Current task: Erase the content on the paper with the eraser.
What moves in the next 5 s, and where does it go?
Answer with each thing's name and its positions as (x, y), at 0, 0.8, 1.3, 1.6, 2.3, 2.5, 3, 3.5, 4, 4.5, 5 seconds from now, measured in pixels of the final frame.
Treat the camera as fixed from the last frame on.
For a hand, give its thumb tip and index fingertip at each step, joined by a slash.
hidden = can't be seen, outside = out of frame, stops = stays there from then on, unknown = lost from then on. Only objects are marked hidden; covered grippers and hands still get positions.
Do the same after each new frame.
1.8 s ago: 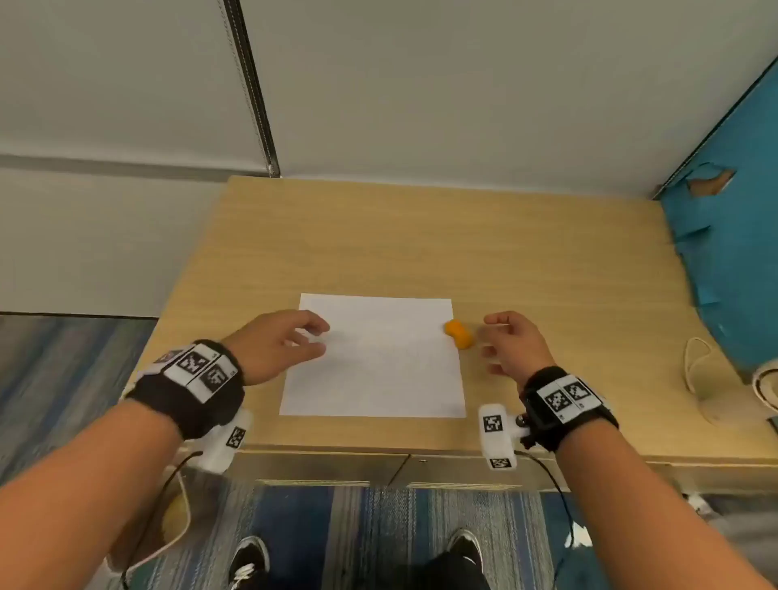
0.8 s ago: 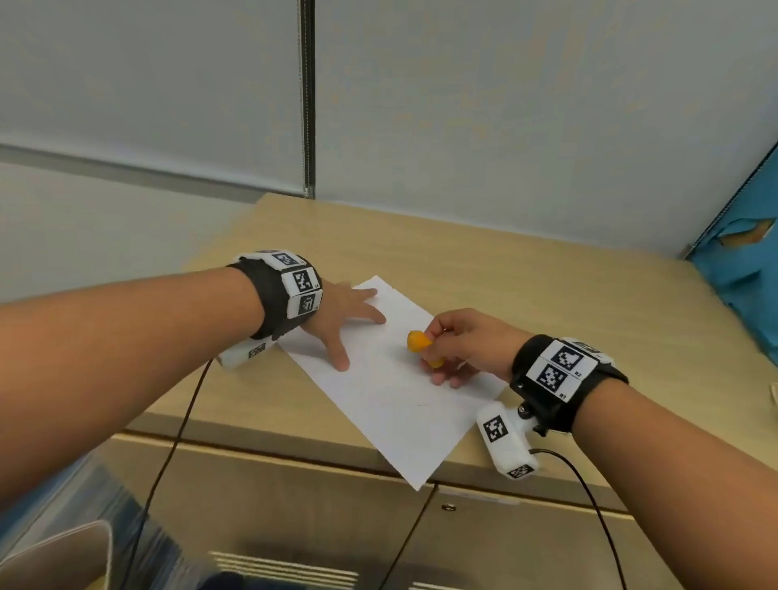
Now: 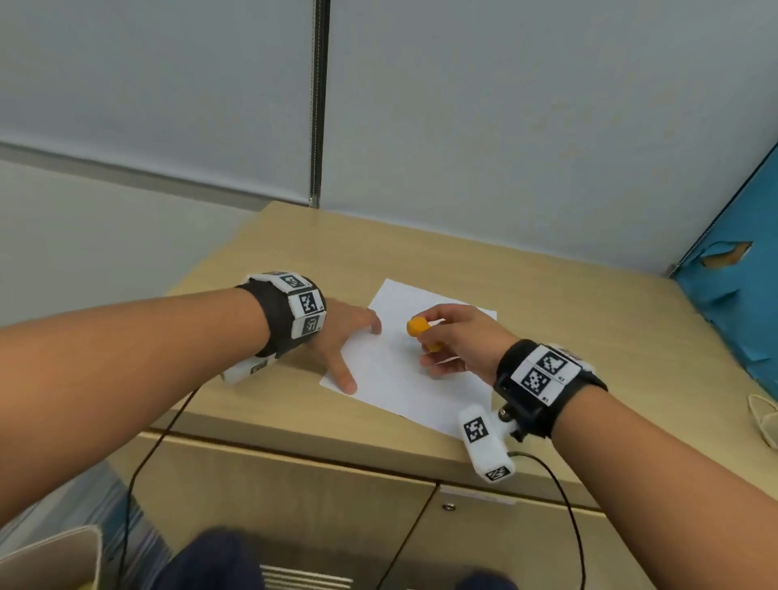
orange eraser: (423, 332) (388, 375) (383, 370) (382, 348) (379, 353) (383, 369) (379, 364) (377, 353) (378, 352) (378, 372) (381, 378)
left hand: (352, 390)/(374, 329) (356, 403)/(389, 318) (355, 403)/(391, 322) (355, 404)/(390, 328) (355, 405)/(390, 334) (357, 406)/(390, 326) (357, 407)/(390, 348) (359, 408)/(389, 346) (358, 407)/(389, 342) (359, 408)/(393, 349) (357, 407)/(391, 340)
right hand: (418, 338)/(412, 332) (378, 385)/(377, 372) (375, 385)/(377, 371) (371, 361)/(374, 348) (368, 366)/(371, 353) (377, 383)/(376, 371) (372, 377)/(373, 361) (367, 365)/(368, 350) (370, 366)/(371, 352) (374, 385)/(369, 373) (379, 390)/(373, 377)

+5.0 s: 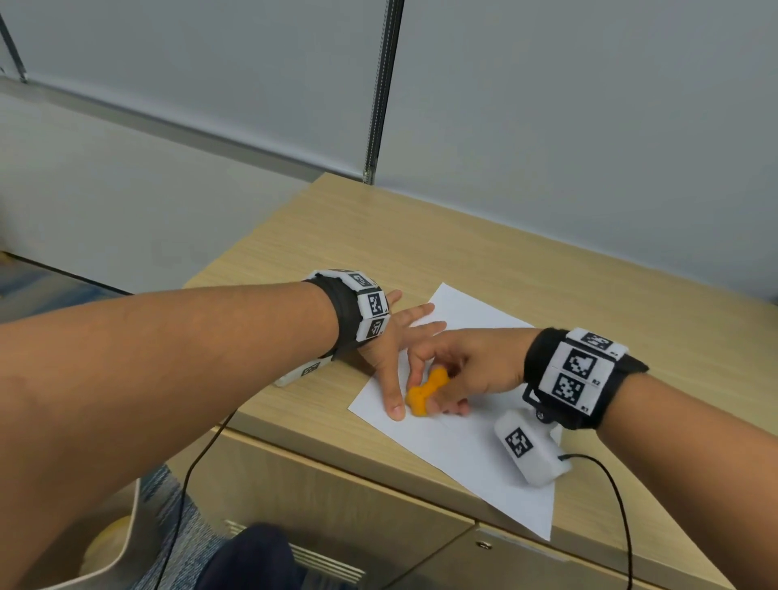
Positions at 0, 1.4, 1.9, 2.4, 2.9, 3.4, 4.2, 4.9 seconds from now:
white sheet of paper: (468, 392) (468, 392) (468, 392) (468, 392) (468, 392) (468, 392) (482, 417) (480, 414)
orange eraser: (427, 389) (444, 387) (439, 366) (439, 375) (439, 341) (441, 370) (455, 362) (445, 330)
left hand: (397, 419)/(441, 343) (411, 418)/(442, 316) (405, 414)/(444, 325) (405, 417)/(445, 326) (406, 418)/(446, 321) (404, 414)/(445, 319) (414, 401)/(443, 316) (409, 404)/(444, 315)
right hand: (424, 404)/(418, 386) (433, 404)/(440, 387) (426, 382)/(435, 366) (428, 393)/(433, 377) (424, 353)/(437, 344) (428, 385)/(438, 372) (441, 372)/(448, 360) (430, 340)/(443, 333)

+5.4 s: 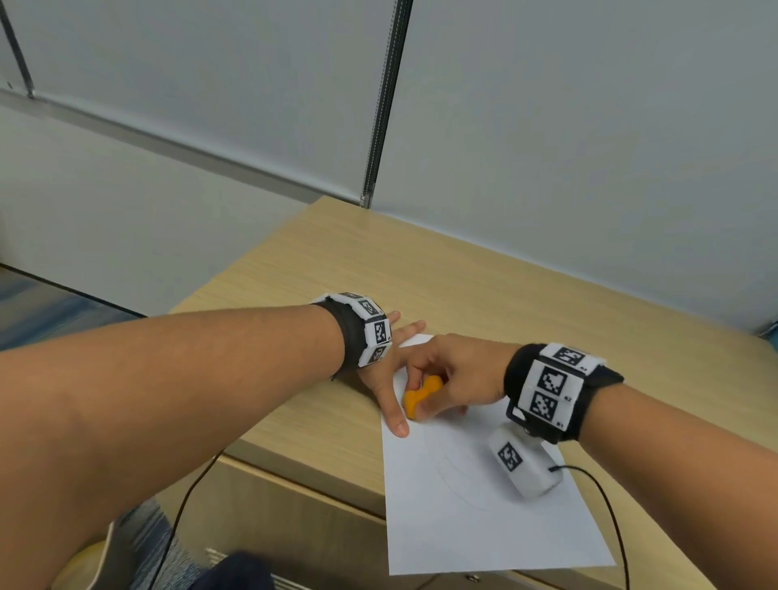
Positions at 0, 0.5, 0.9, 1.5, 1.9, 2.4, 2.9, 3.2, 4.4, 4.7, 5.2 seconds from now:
white sheet of paper: (470, 440) (470, 440) (470, 440) (470, 440) (474, 433) (465, 424) (465, 417) stops
orange eraser: (422, 394) (433, 357) (423, 383) (442, 361) (453, 365) (438, 371) (423, 378) (421, 374) (432, 362) (432, 355) (426, 371)
left hand: (399, 429)/(434, 355) (399, 432)/(435, 342) (396, 431)/(432, 347) (399, 431)/(441, 337) (403, 454)/(397, 358) (395, 438)/(442, 353) (395, 443)/(431, 361) (391, 440)/(429, 357) (392, 440)/(434, 346) stops
right hand: (413, 413)/(417, 397) (420, 366)/(433, 358) (411, 390)/(424, 380) (433, 361)/(449, 361) (450, 368)/(455, 366) (426, 379)/(429, 366) (407, 386)/(418, 370) (407, 390)/(413, 374) (415, 371)/(437, 371) (417, 365)/(443, 367) (415, 377)/(439, 377)

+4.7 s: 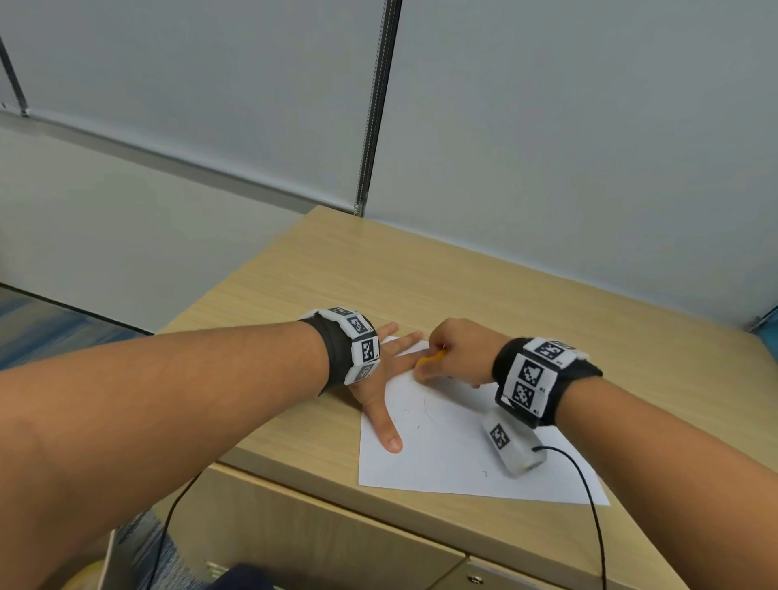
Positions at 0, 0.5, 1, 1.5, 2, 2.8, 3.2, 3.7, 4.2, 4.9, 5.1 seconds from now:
white sheet of paper: (462, 418) (462, 418) (462, 418) (462, 418) (458, 437) (448, 434) (448, 434) (448, 434) (448, 434) (455, 437) (461, 441)
orange eraser: (429, 359) (424, 375) (411, 385) (455, 369) (443, 385) (427, 366) (417, 391) (430, 366) (433, 363) (460, 375) (462, 377)
left hand: (392, 444)/(432, 349) (391, 443)/(430, 351) (391, 444)/(425, 357) (402, 449)/(426, 345) (407, 450)/(408, 367) (391, 440)/(429, 347) (393, 437)/(427, 349) (392, 437)/(429, 346) (391, 437)/(433, 346) (418, 450)/(434, 389) (446, 482)/(467, 419)
right hand: (414, 369)/(439, 371) (412, 381)/(436, 380) (403, 394)/(429, 394) (449, 367)/(470, 384) (435, 384)/(455, 387) (411, 377)/(436, 378) (404, 406)/(435, 402) (415, 377)/(442, 376) (420, 372)/(443, 374) (462, 366)/(486, 377) (461, 372)/(481, 377)

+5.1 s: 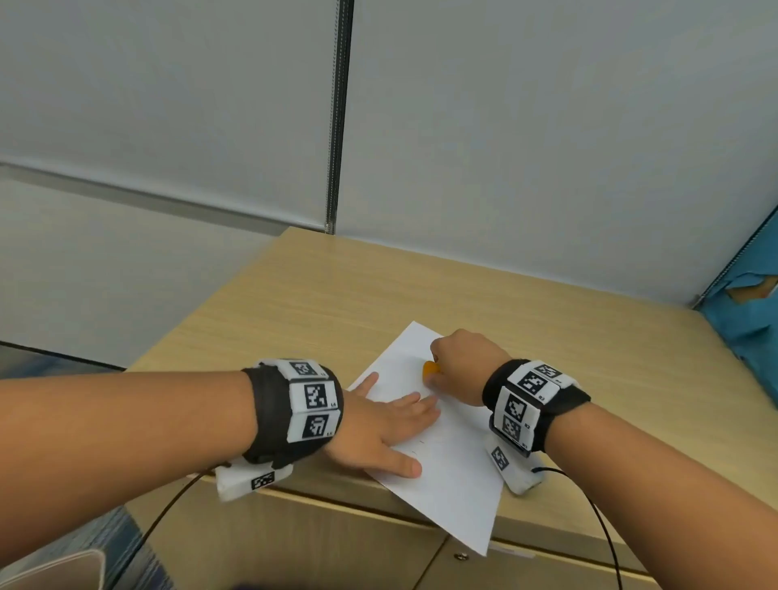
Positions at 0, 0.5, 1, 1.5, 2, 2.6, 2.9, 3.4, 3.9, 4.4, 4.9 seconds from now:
white sheet of paper: (433, 426) (427, 429) (429, 429) (429, 429) (429, 429) (429, 429) (429, 429) (450, 435) (463, 444) stops
orange eraser: (432, 370) (420, 362) (390, 368) (383, 381) (390, 356) (396, 353) (426, 349) (434, 364) (430, 376) (396, 404) (401, 389)
left hand: (421, 462)/(438, 406) (374, 424)/(398, 347) (370, 427)/(395, 348) (370, 426)/(390, 358) (371, 425)/(395, 348) (371, 424)/(396, 344) (372, 424)/(394, 341) (394, 460)/(406, 379) (376, 392)/(400, 342) (369, 439)/(416, 362) (367, 439)/(413, 366)
right hand: (430, 365)/(448, 368) (409, 367)/(416, 358) (381, 373)/(394, 374) (377, 393)/(387, 385) (383, 362)/(400, 363) (386, 362)/(404, 363) (417, 351)/(438, 358) (426, 369)/(444, 373) (422, 385)/(443, 387) (385, 415)/(406, 414) (388, 401)/(391, 397)

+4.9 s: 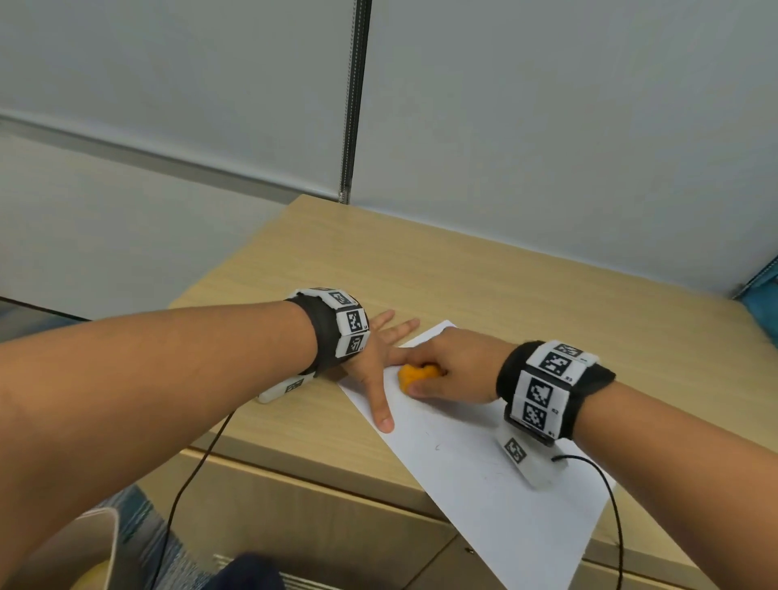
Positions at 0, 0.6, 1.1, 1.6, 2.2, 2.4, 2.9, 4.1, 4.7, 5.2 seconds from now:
white sheet of paper: (484, 440) (484, 440) (484, 440) (484, 440) (484, 440) (483, 422) (453, 415) stops
orange eraser: (418, 375) (428, 357) (417, 390) (435, 349) (461, 346) (470, 374) (437, 367) (400, 374) (400, 389) (434, 346)
left hand: (379, 427)/(430, 350) (382, 427)/(434, 346) (381, 427)/(432, 343) (379, 428)/(431, 343) (384, 429)/(430, 339) (403, 433)/(420, 333) (393, 419)/(399, 348) (377, 427)/(410, 346) (378, 427)/(412, 343) (382, 429)/(416, 341)
right hand: (404, 388)/(407, 383) (413, 369)/(440, 372) (405, 403)/(431, 400) (422, 358)/(446, 363) (453, 344)/(480, 361) (467, 370)/(494, 389) (431, 367)/(457, 379) (391, 385)/(416, 385) (390, 403)/(417, 401) (429, 349)/(453, 361)

